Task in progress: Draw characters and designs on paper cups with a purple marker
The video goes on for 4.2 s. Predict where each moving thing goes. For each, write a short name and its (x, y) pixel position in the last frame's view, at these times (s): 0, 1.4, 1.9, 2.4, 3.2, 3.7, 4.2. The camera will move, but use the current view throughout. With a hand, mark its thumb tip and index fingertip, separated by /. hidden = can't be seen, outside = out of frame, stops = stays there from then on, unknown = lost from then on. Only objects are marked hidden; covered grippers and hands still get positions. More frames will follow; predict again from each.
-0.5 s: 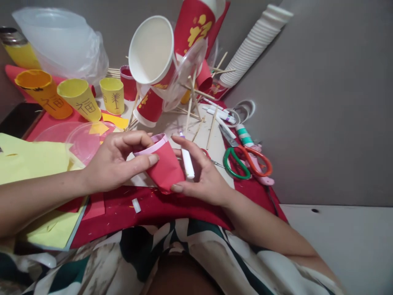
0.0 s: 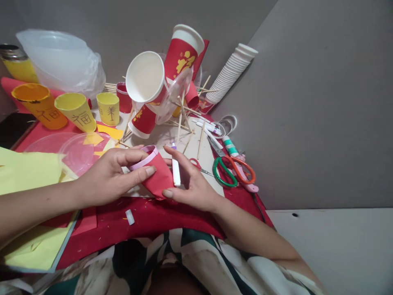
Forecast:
red paper cup with pale pink rim: (156, 174) (154, 169) (154, 175) (146, 180) (146, 195) (144, 191) (144, 195)
white marker with purple tip: (176, 167) (178, 170) (174, 168) (179, 177) (189, 199) (181, 198) (189, 198)
left hand: (160, 172)/(156, 182) (153, 177)/(158, 174) (153, 187)/(160, 176) (149, 179)/(154, 174) (154, 187)/(155, 197) (152, 180)/(158, 186) (151, 179)/(155, 186)
right hand: (161, 200)/(161, 148) (165, 191)/(167, 148) (159, 186)/(164, 149) unknown

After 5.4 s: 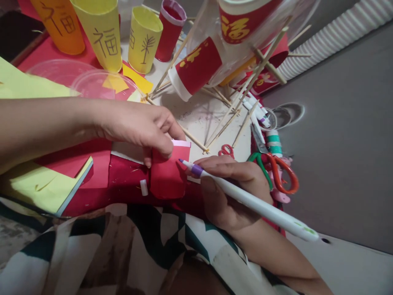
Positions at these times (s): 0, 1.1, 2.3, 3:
red paper cup with pale pink rim: (170, 170) (176, 165) stops
white marker with purple tip: (247, 199) (248, 198) (251, 190) (251, 199)
left hand: (175, 166)/(184, 171) (172, 170)/(188, 164) (172, 162)/(197, 167) (180, 150)/(194, 161)
right hand: (196, 175)/(204, 175) (201, 179)/(207, 175) (204, 174)/(209, 169) (207, 181)/(212, 178)

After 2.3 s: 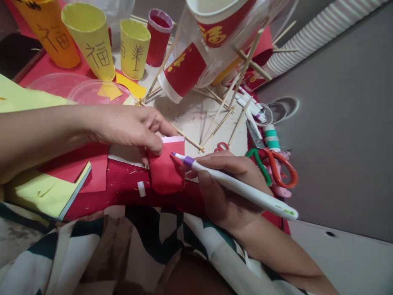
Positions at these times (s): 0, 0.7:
white marker with purple tip: (233, 185) (234, 193)
left hand: (162, 163)/(187, 166) (169, 151)/(185, 161)
right hand: (193, 173)/(195, 168) (195, 179)/(198, 175)

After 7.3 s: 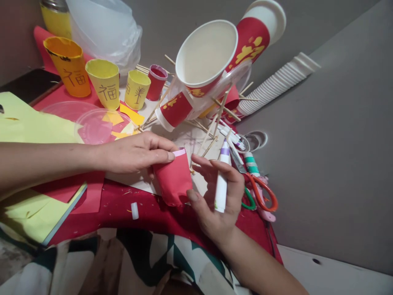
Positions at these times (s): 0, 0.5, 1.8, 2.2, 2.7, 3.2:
red paper cup with pale pink rim: (174, 177) (181, 173) (191, 171) (187, 161) (181, 162) (173, 173)
white marker with purple tip: (222, 176) (212, 173) (217, 176) (225, 172) (243, 177) (229, 179)
left hand: (179, 159)/(181, 174) (181, 157)/(188, 173) (180, 163)/(184, 167) (181, 144)/(175, 155) (172, 141)/(171, 146) (174, 151)/(172, 153)
right hand: (184, 192)/(211, 163) (174, 194)/(206, 155) (193, 187)/(204, 147) (217, 184)/(218, 143) (202, 189)/(246, 155) (195, 192)/(223, 162)

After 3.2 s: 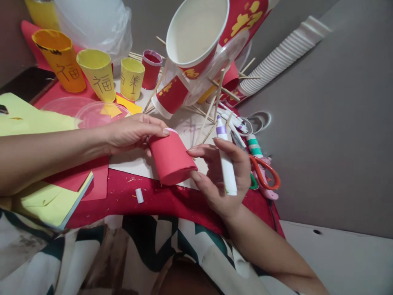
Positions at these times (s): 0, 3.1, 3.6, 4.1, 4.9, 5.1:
red paper cup with pale pink rim: (171, 157) hidden hidden (165, 142) (171, 145) (173, 139)
white marker with purple tip: (225, 157) (147, 182) stops
pink hot glue gun: (268, 185) (310, 167) (348, 152) (312, 146) (280, 172) (280, 172)
right hand: (193, 173)/(217, 141) (320, 177)/(323, 180) (355, 160)/(338, 171) (305, 154)/(299, 159) (223, 171)/(217, 146) (217, 154)/(183, 139)

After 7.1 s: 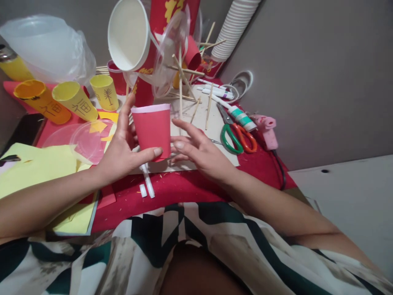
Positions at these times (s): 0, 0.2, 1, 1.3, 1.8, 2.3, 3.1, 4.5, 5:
red paper cup with pale pink rim: (152, 131) (155, 137) (158, 145) (157, 145) (157, 145) (157, 145) (159, 143) hidden (143, 126)
pink hot glue gun: (267, 129) (274, 125) (300, 109) (323, 108) (303, 114) (306, 113) (314, 117) (250, 146) (250, 146)
left hand: (162, 153)/(136, 93) (161, 157)/(147, 99) (163, 165)/(159, 114) (160, 156)/(155, 110) (160, 157)/(156, 111) (159, 157)/(155, 112) (163, 158)/(156, 108) unknown
right hand: (174, 143)/(171, 120) (248, 120)/(254, 94) (284, 119)/(287, 115) (315, 121)/(309, 131) (289, 142)/(292, 127) (289, 145)/(288, 125) (297, 138)/(305, 126) (220, 169)/(211, 157) (147, 183)/(144, 183)

